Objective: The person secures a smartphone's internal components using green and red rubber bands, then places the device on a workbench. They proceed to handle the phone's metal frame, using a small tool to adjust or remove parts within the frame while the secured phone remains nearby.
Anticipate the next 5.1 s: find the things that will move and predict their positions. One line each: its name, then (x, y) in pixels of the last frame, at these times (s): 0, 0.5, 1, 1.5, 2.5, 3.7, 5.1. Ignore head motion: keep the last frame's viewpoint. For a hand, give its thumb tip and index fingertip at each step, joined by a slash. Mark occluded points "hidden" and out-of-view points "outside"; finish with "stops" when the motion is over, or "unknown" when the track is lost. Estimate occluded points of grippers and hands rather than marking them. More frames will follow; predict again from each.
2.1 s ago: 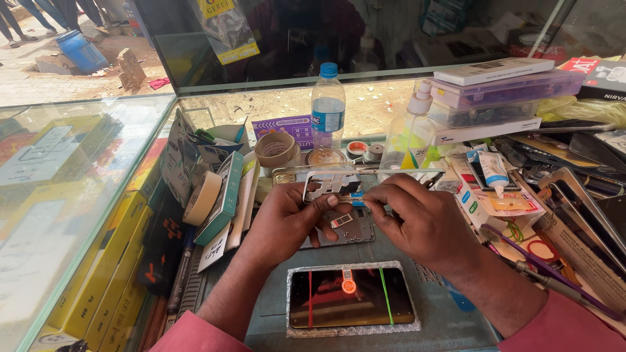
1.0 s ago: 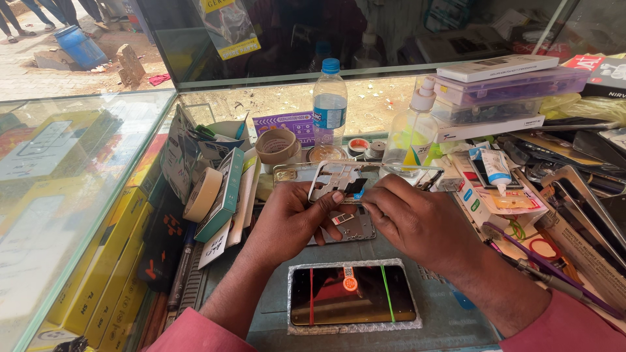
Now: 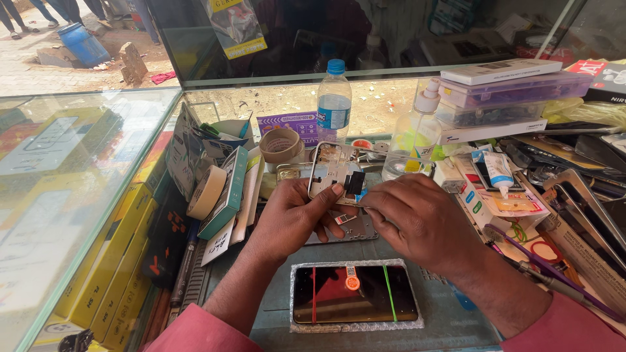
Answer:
left hand: (339, 188)/(347, 201) (344, 195)/(314, 142) (353, 209)/(350, 181) (357, 206)/(355, 194) (349, 208)/(349, 195) (356, 202)/(352, 183) (351, 210)/(357, 181)
right hand: (370, 221)/(364, 199) (376, 212)/(373, 200) (375, 212)/(373, 198) (373, 211)/(372, 199) (368, 213)/(366, 197) (376, 202)/(375, 196) (372, 222)/(376, 208)

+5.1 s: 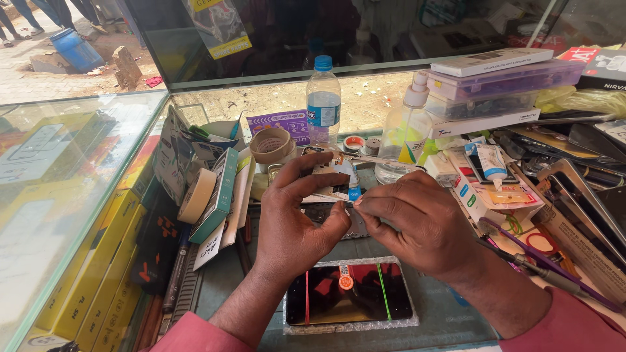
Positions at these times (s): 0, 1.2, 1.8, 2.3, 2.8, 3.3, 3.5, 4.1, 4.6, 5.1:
phone metal frame: (364, 178) (359, 183) (362, 166) (362, 165) (358, 166) (360, 163) (361, 160) (366, 164) (358, 188) (334, 242)
left hand: (339, 209)/(345, 180) (345, 203)/(346, 186) (348, 199)/(351, 180) (350, 202)/(354, 182) (351, 202)/(357, 187) (352, 202)/(358, 188) (350, 203)/(356, 187) (356, 208)/(356, 192) (332, 182)/(304, 129) (340, 261)/(344, 236)
right hand: (361, 221)/(363, 207) (368, 206)/(370, 193) (373, 200)/(378, 195) (374, 200)/(381, 194) (375, 201)/(384, 195) (375, 200)/(389, 193) (376, 197)/(392, 189) (373, 201)/(378, 199) (363, 223)/(369, 214) (364, 271)/(359, 260)

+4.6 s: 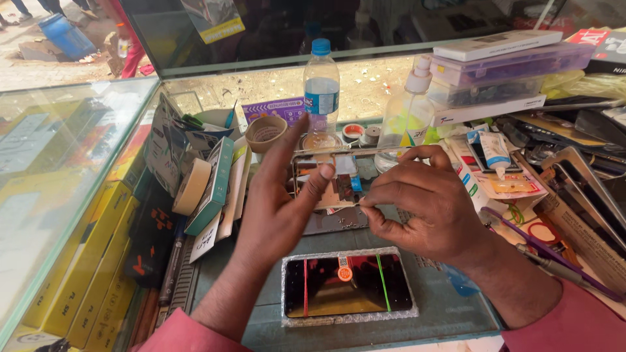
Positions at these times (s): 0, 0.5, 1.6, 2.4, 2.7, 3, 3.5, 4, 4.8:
phone metal frame: (358, 178) (334, 234) (325, 174) (341, 180) (337, 192) (336, 200) (340, 223) (349, 227) (352, 231)
left hand: (331, 172)/(302, 117) (340, 253)/(344, 227) (341, 182)/(326, 190) (350, 199)/(312, 151) (341, 189)/(238, 100) (343, 201)/(325, 147) (344, 210)/(326, 194) (346, 217)/(344, 202) (345, 220)/(363, 207)
right hand: (363, 214)/(369, 205) (364, 263)/(359, 251) (370, 187)/(365, 189) (380, 180)/(380, 172) (375, 190)/(375, 182) (367, 203)/(368, 194) (370, 206)/(365, 201) (377, 221)/(378, 219) (378, 223)/(377, 221)

